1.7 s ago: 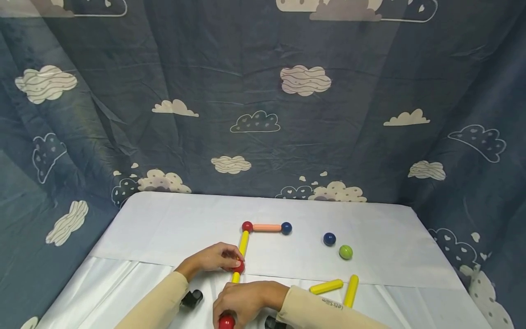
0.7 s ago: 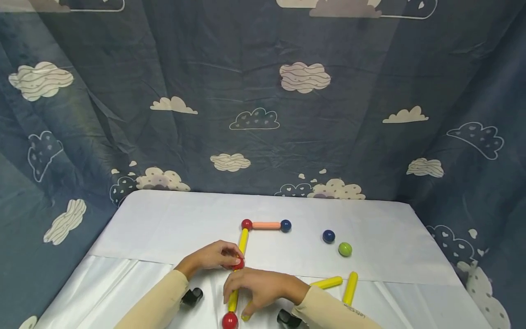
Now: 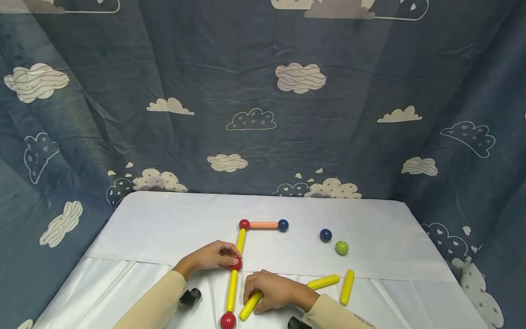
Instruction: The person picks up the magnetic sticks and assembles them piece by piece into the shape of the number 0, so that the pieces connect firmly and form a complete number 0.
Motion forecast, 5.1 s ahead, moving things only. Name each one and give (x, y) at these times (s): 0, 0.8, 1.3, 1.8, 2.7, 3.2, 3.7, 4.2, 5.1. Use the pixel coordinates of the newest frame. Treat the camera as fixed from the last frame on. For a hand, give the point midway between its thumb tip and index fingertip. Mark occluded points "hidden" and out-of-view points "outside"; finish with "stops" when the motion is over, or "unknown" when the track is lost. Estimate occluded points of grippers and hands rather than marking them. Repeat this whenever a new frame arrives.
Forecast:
yellow magnetic stick: (251, 305) (260, 322) stops
green magnetic ball: (342, 248) (342, 248) (342, 248) (342, 248) (342, 248) (342, 248) (342, 246) (342, 248) (305, 289)
right hand: (256, 306) (264, 321) (258, 322) (259, 321) (294, 266) (342, 239) (346, 246) (342, 247) (307, 291)

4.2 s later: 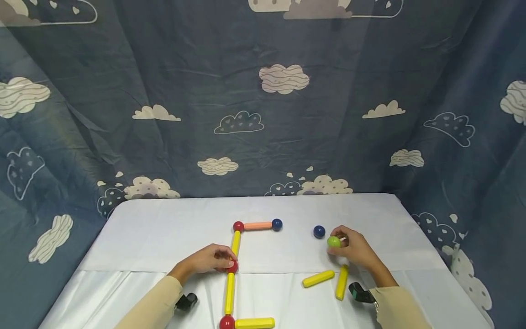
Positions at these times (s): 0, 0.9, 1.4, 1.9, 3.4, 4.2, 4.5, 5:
green magnetic ball: (334, 243) (300, 286) (291, 315) (285, 320) stops
right hand: (335, 242) (303, 288) (295, 315) (287, 321) (283, 321) (314, 287) (315, 282) (314, 282)

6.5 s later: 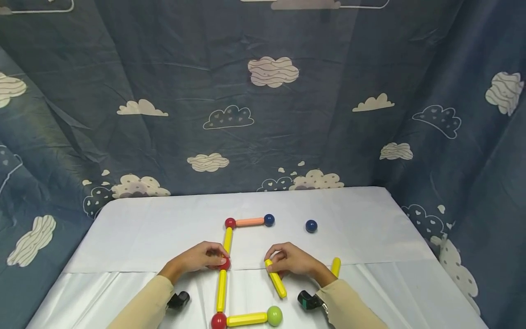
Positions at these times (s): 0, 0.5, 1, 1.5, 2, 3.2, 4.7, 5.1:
blue magnetic ball: (311, 226) (311, 226) (311, 226) (311, 226) (311, 226) (311, 226) (268, 245) (263, 252)
right hand: (273, 264) (270, 265) (271, 268) (272, 268) (284, 252) (315, 223) (272, 242) (267, 250)

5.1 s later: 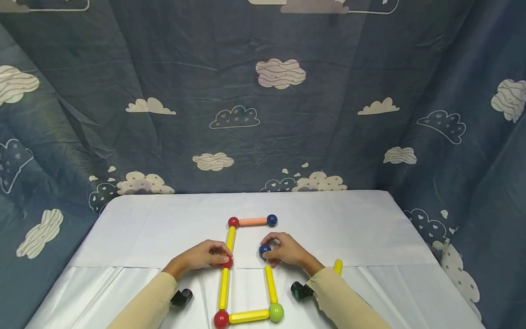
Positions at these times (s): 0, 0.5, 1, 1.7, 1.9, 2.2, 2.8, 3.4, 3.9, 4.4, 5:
blue magnetic ball: (265, 251) (267, 259) (272, 258) stops
yellow magnetic stick: (338, 267) (338, 267) (338, 267) (338, 267) (338, 267) (338, 267) (338, 267) (336, 279) (338, 276) (321, 260) (290, 240)
right hand: (270, 250) (271, 257) (275, 257) (280, 255) (279, 254) (288, 251) (332, 251) (341, 263) (339, 261) (322, 246) (295, 230)

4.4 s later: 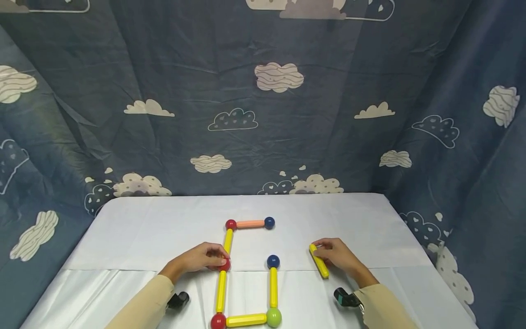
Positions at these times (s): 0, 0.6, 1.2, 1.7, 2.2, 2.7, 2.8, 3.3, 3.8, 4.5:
yellow magnetic stick: (247, 320) (247, 320) (247, 320) (247, 320) (247, 320) (247, 320) (247, 320) (247, 320) (246, 312) (247, 303)
green magnetic ball: (274, 318) (274, 318) (274, 318) (274, 318) (274, 318) (274, 318) (274, 318) (274, 316) (273, 311) (274, 302)
yellow magnetic stick: (274, 288) (274, 288) (274, 288) (274, 288) (274, 288) (274, 288) (274, 288) (273, 287) (273, 282) (273, 276)
blue magnetic ball: (273, 261) (273, 261) (273, 261) (273, 261) (273, 261) (273, 261) (273, 261) (273, 261) (271, 257) (271, 250)
yellow magnetic stick: (319, 261) (288, 243) (274, 238) (272, 239) (271, 240) (269, 240) (269, 240) (269, 240) (270, 237) (270, 233)
red magnetic ball: (219, 322) (219, 322) (219, 322) (219, 322) (219, 322) (219, 322) (219, 322) (219, 321) (219, 315) (221, 305)
joined magnetic sticks and balls: (226, 259) (226, 258) (226, 258) (226, 258) (226, 258) (226, 258) (226, 258) (226, 258) (226, 253) (227, 247)
right hand: (320, 248) (292, 232) (279, 229) (279, 229) (278, 230) (277, 234) (276, 237) (273, 248) (273, 244) (272, 239)

